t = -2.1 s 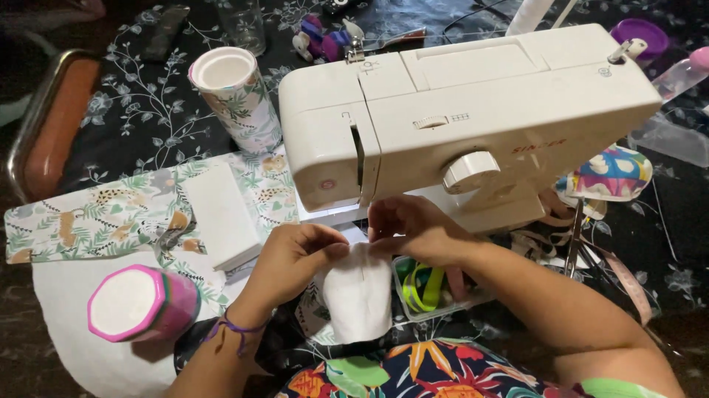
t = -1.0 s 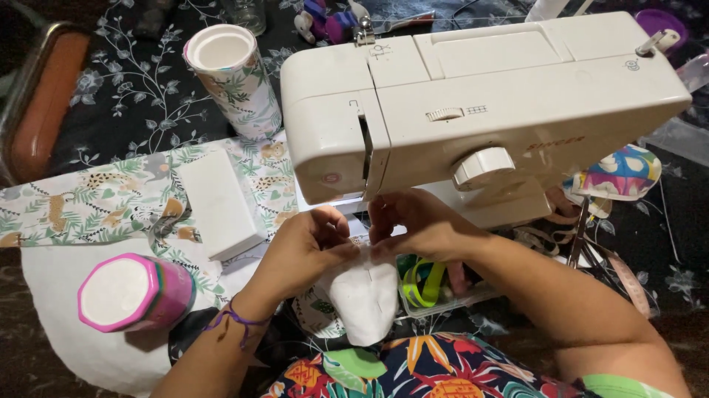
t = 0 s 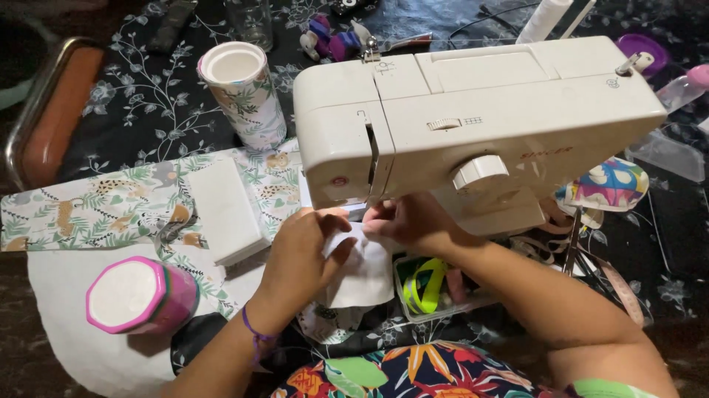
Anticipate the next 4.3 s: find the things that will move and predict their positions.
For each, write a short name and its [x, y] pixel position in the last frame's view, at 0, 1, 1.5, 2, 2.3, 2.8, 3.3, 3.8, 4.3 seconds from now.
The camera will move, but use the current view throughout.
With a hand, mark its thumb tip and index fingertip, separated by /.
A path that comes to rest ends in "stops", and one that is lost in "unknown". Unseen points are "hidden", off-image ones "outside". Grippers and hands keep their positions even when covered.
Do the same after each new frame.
white fabric piece with leaf-print side: [361, 273] [377, 243] [378, 238] stops
left hand: [352, 241]/[347, 231] [361, 257]/[366, 229] [363, 243]/[364, 223] [360, 228]/[357, 220] [358, 231]/[361, 229] [361, 224]/[359, 225] [362, 221]/[361, 227] [354, 213]/[360, 224] [365, 216]/[359, 214]
right hand: [361, 227]/[370, 229] [363, 205]/[401, 215] [368, 202]/[402, 210] [400, 214]/[427, 221] [399, 218]/[424, 224] [403, 221]/[425, 226] [405, 220]/[425, 223] [406, 220]/[423, 221] [405, 218]/[419, 217]

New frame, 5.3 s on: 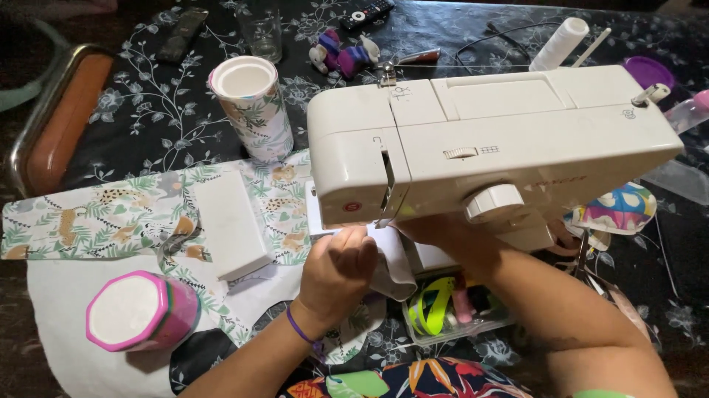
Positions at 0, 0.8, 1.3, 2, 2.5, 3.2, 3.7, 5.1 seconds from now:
white fabric piece with leaf-print side: [388, 263] [387, 259] [387, 259] [384, 259] [379, 264] [383, 260] [377, 253] [374, 249]
left hand: [373, 245]/[371, 237] [369, 246]/[373, 238] [372, 244]/[374, 236] [374, 244]/[371, 238] [370, 266]/[367, 269] [378, 266]/[378, 261] [365, 264]/[361, 241] [348, 243]/[355, 220]
right hand: [421, 235]/[430, 229] [427, 235]/[433, 227] [404, 195]/[408, 183] [387, 210]/[410, 231] [389, 279]/[391, 259] [375, 295]/[383, 297] [376, 289]/[380, 285] [377, 273]/[376, 275]

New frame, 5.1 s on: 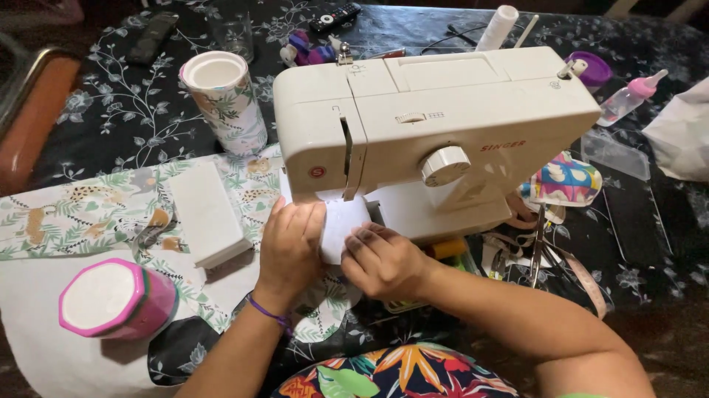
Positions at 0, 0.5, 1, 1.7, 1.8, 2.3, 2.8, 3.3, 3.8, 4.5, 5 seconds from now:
left hand: [318, 227]/[322, 203] [322, 223]/[324, 204] [320, 224]/[326, 205] [326, 223]/[326, 205] [327, 224]/[329, 208] [330, 223]/[338, 214] [327, 220]/[333, 212] [326, 220]/[331, 212] [324, 220]/[330, 214] [323, 217]/[329, 210] [328, 216]/[331, 209]
right hand: [341, 244]/[342, 248] [342, 242]/[341, 250] [419, 186]/[465, 165] [347, 283]/[359, 229] [353, 274]/[358, 214] [371, 206]/[367, 186] [358, 203]/[350, 189] [360, 198]/[349, 190] [364, 186]/[350, 184] [384, 206]/[362, 213] [371, 195]/[364, 202]

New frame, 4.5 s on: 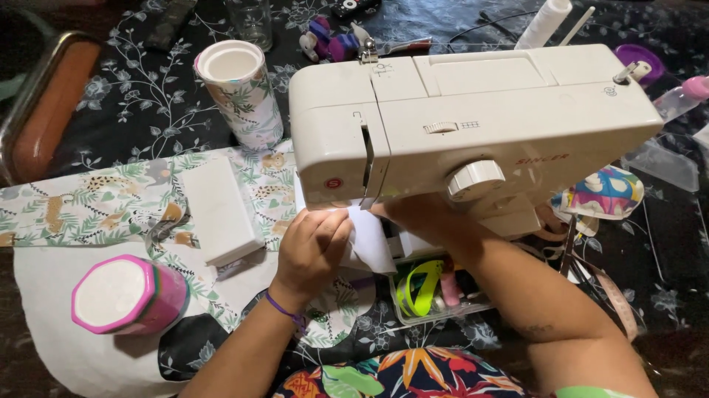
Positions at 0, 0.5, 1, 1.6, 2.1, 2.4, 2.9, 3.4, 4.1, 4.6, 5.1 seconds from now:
left hand: [344, 226]/[351, 217] [349, 224]/[353, 217] [347, 223]/[354, 216] [352, 228]/[359, 221] [348, 228]/[357, 224] [348, 230]/[356, 224] [348, 227]/[357, 222] [350, 231]/[354, 224] [340, 240]/[348, 219] [336, 229]/[336, 243] [340, 232]/[344, 232]
right hand: [406, 209]/[382, 215] [393, 196]/[384, 203] [388, 197]/[383, 199] [376, 225]/[393, 218] [452, 187]/[498, 167] [458, 187]/[495, 163] [459, 187]/[494, 163] [365, 305]/[376, 250] [370, 272]/[362, 249] [367, 265]/[364, 248] [364, 267]/[361, 249]

